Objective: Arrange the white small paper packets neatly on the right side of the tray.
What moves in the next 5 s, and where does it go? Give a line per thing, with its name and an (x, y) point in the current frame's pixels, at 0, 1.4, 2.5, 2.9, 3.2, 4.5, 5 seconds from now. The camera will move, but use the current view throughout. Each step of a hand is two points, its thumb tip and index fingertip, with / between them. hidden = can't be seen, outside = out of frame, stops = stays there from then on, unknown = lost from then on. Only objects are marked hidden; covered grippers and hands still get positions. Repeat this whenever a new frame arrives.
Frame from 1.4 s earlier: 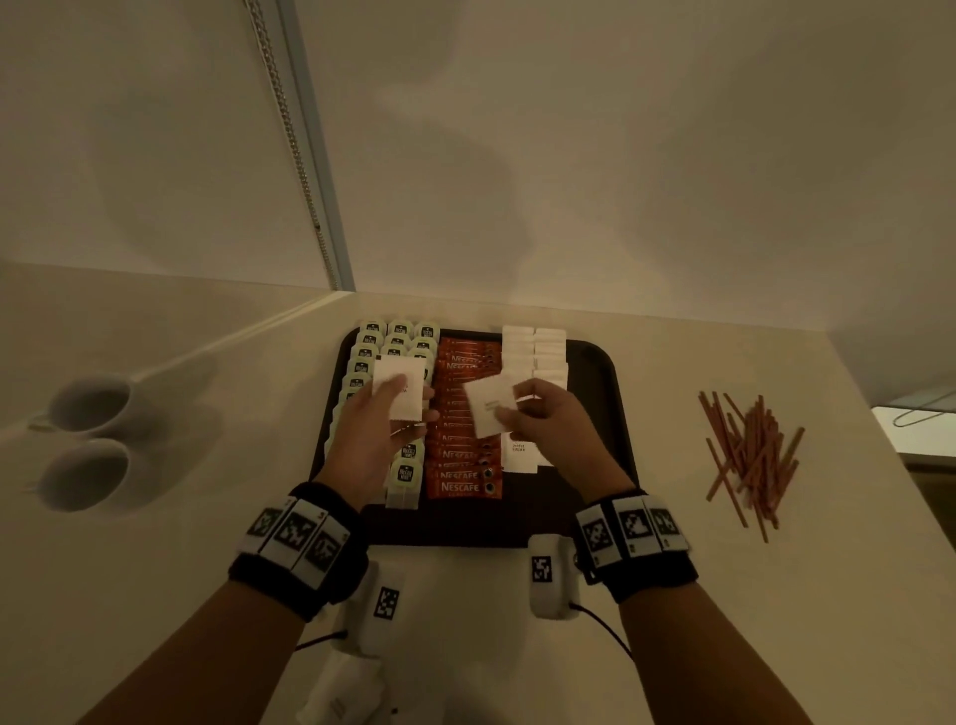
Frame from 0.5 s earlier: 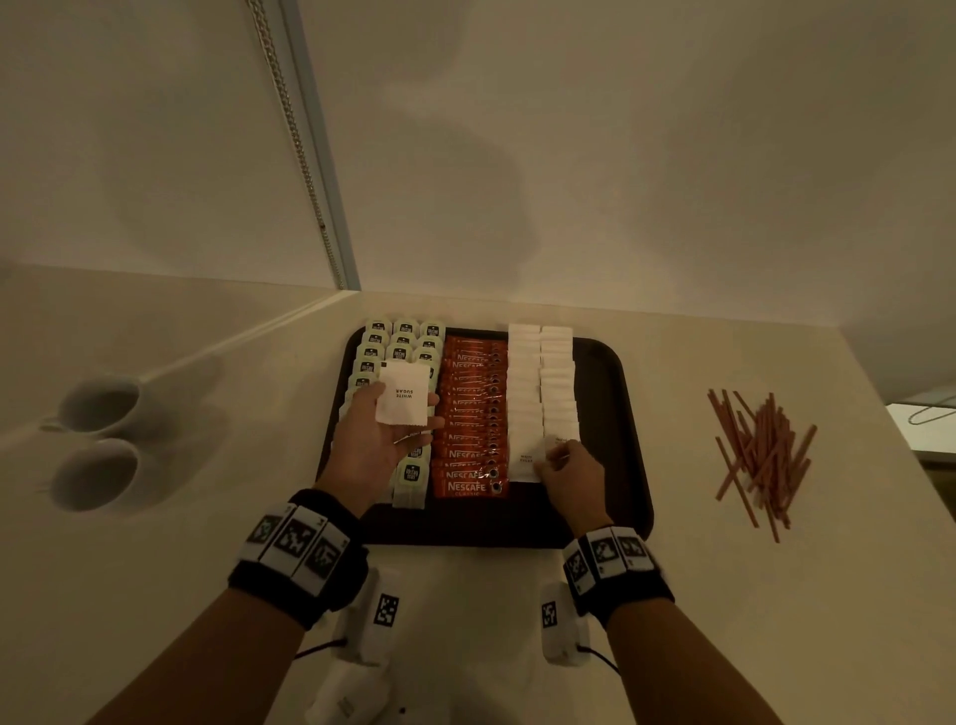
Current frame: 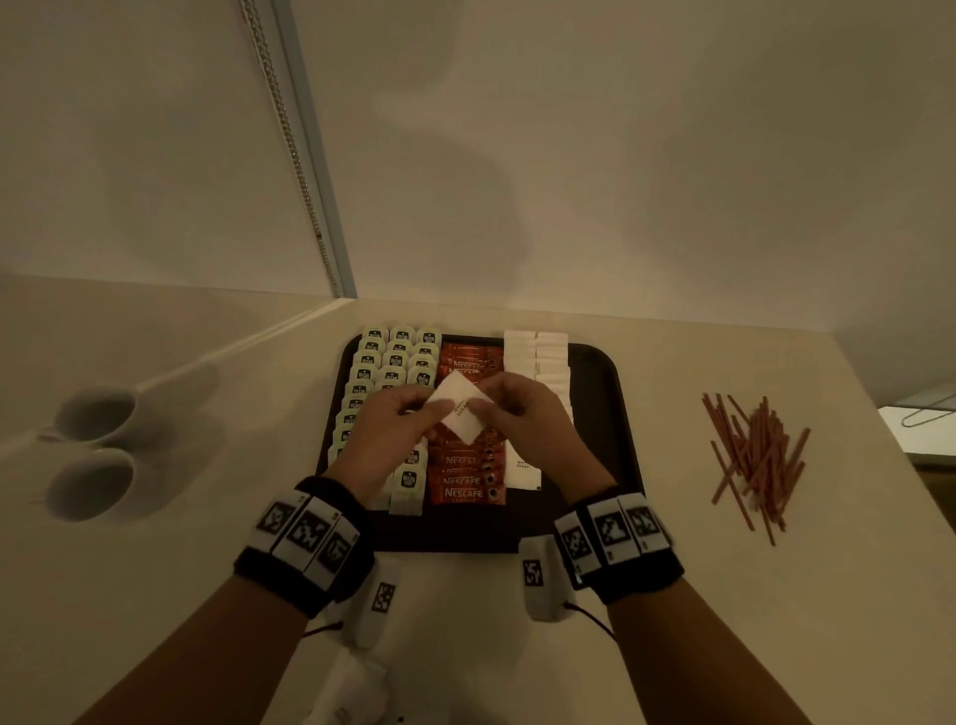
white sugar packet: (460, 407) hidden (557, 462) stops
small stack of white sugar packets: (350, 692) (350, 692) (329, 598) (347, 491) (367, 436) (396, 355) (381, 427)
white sugar packet: hidden outside (406, 620) (414, 488) (432, 423) (498, 385) (580, 476)
left hand: (446, 401)/(453, 396) (238, 602)/(262, 597) (361, 607)/(367, 582) (401, 488)/(405, 459) (423, 441)/(415, 407) (441, 349)/(446, 352) (384, 374)/(408, 382)
right hand: (472, 401)/(474, 399) (498, 493)/(508, 492) (416, 616)/(414, 572) (432, 480)/(441, 439) (459, 405)/(449, 401) (517, 376)/(513, 375) (592, 479)/(595, 471)

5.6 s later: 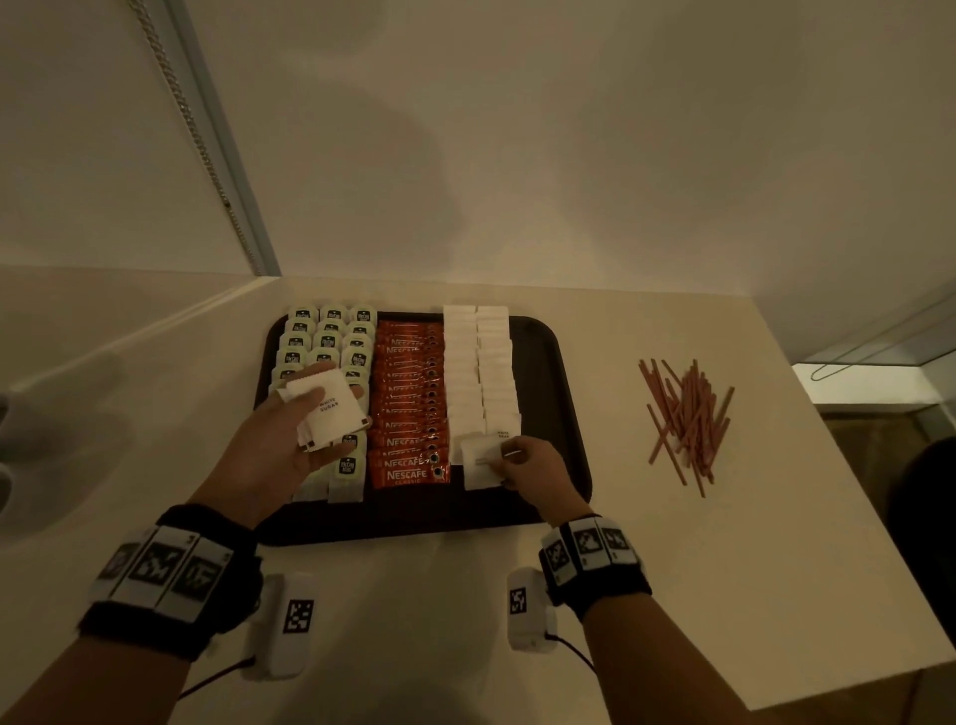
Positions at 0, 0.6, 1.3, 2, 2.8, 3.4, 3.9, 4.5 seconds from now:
small stack of white sugar packets: (326, 407) (348, 407) (328, 396) (315, 399) (331, 385) (320, 403) (327, 402) hidden
white sugar packet: hidden hidden (455, 381) (508, 447) hidden hidden hidden hidden
white sugar packet: hidden hidden hidden hidden (368, 373) (482, 470) (469, 471) (469, 472)
left hand: (321, 385)/(337, 359) (340, 393)/(354, 366) (321, 367)/(342, 348) (299, 382)/(323, 369) (341, 365)/(353, 356) (310, 389)/(329, 374) (314, 388)/(338, 375) (311, 436)/(328, 440)
right hand: (490, 460)/(494, 450) (467, 431)/(482, 429) (465, 391)/(466, 377) (518, 450)/(525, 442) (379, 371)/(380, 361) (491, 471)/(498, 461) (471, 451)/(481, 444) (496, 411)/(499, 403)

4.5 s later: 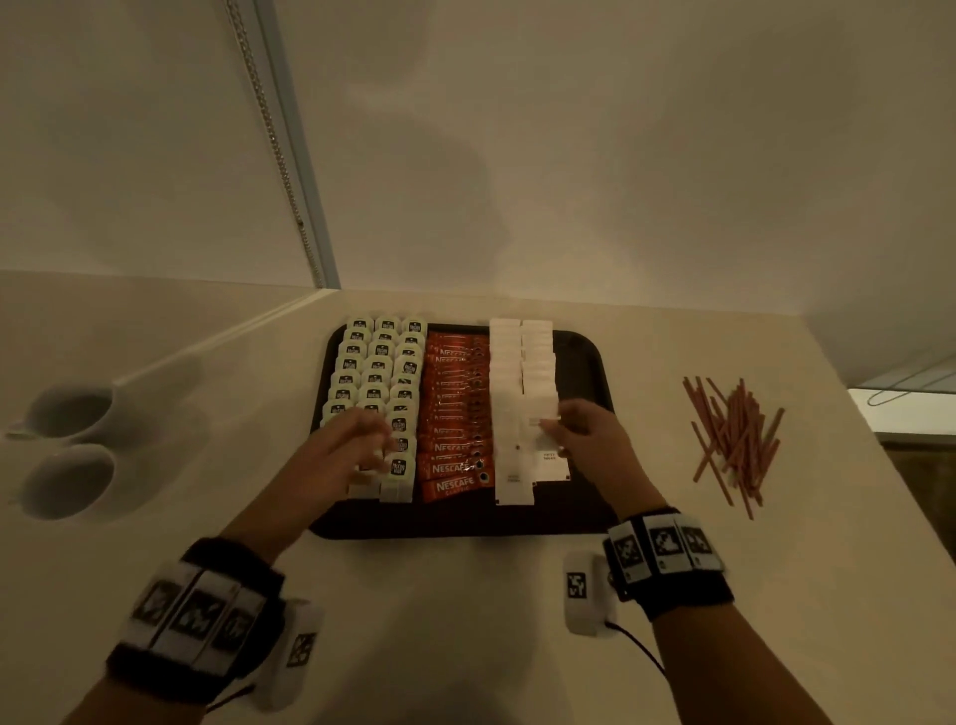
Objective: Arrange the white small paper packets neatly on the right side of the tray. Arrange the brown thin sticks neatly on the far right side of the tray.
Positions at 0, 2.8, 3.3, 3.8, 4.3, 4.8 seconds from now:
white sugar packet: (541, 433) (550, 482) stops
bundle of thin brown sticks: (744, 437) hidden hidden hidden (466, 254) (431, 305)

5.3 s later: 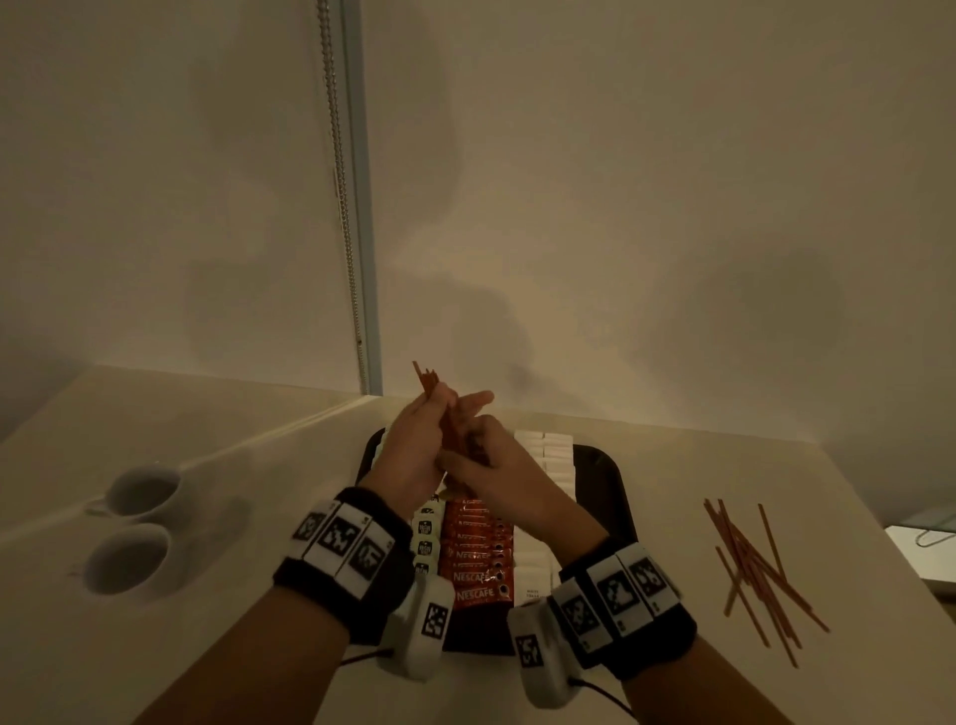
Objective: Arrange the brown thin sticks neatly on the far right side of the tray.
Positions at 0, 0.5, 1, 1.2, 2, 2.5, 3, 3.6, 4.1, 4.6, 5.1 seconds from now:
bundle of thin brown sticks: (447, 422) (464, 467) (470, 461) (475, 463) (502, 432) hidden hidden hidden hidden (609, 489) (609, 489)
left hand: (442, 383)/(462, 403) (485, 406)/(487, 422) (489, 419)/(498, 430) (493, 421)/(501, 427) (518, 433)/(531, 448) unknown
right hand: (437, 451)/(444, 432) (452, 532)/(437, 365) (461, 522)/(446, 389) (465, 517)/(448, 391) (496, 395)/(488, 418) unknown

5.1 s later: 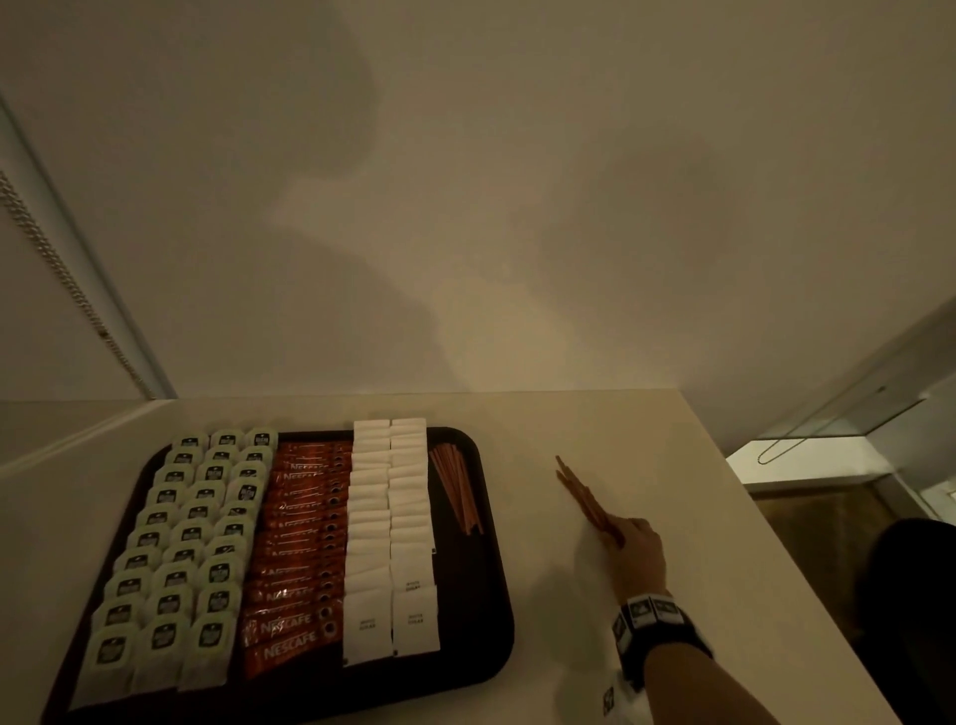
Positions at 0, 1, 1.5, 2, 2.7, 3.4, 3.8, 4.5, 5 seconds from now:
smaller bundle of thin brown sticks: hidden hidden hidden hidden (291, 284) (246, 367) (278, 385) (172, 538) (52, 621)
single thin brown stick: hidden hidden (617, 653) (617, 653) hidden hidden hidden (609, 602) (569, 574)

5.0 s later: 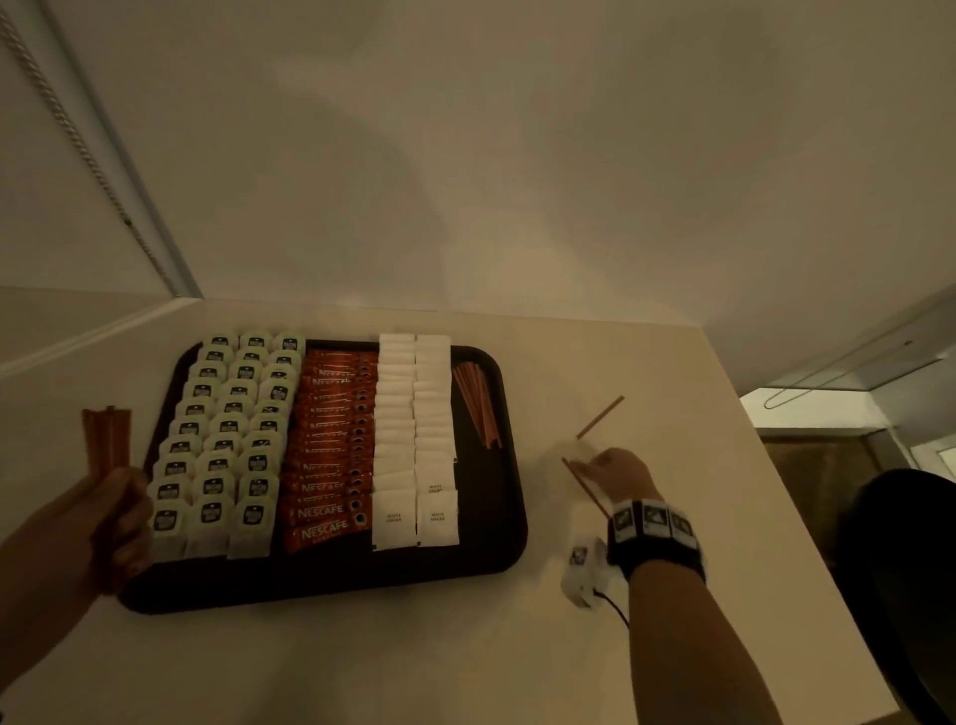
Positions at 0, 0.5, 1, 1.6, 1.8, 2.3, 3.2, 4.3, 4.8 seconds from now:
smaller bundle of thin brown sticks: (111, 490) (131, 496) (139, 496) (215, 445) (207, 404) (188, 427) (205, 472) (288, 457) (351, 404)
single thin brown stick: (600, 417) (600, 417) (577, 400) (385, 368) (151, 402) hidden hidden hidden hidden
single thin brown stick: (586, 487) (583, 460) (592, 408) (405, 388) (121, 416) hidden hidden hidden hidden
left hand: (104, 469)/(136, 498) (135, 470)/(146, 501) (153, 477)/(167, 503) (258, 420)/(266, 441) (230, 379)/(269, 399) (209, 393)/(266, 401) (253, 402)/(232, 438) (310, 424)/(312, 444) (354, 461)/(374, 445)
right hand: (576, 457)/(600, 461) (595, 468)/(598, 459) (586, 423)/(588, 429) (418, 399)/(414, 412) (246, 449)/(239, 466) (202, 447)/(206, 419) (178, 572)/(177, 373) (269, 542)/(255, 377) (341, 388)/(312, 405)

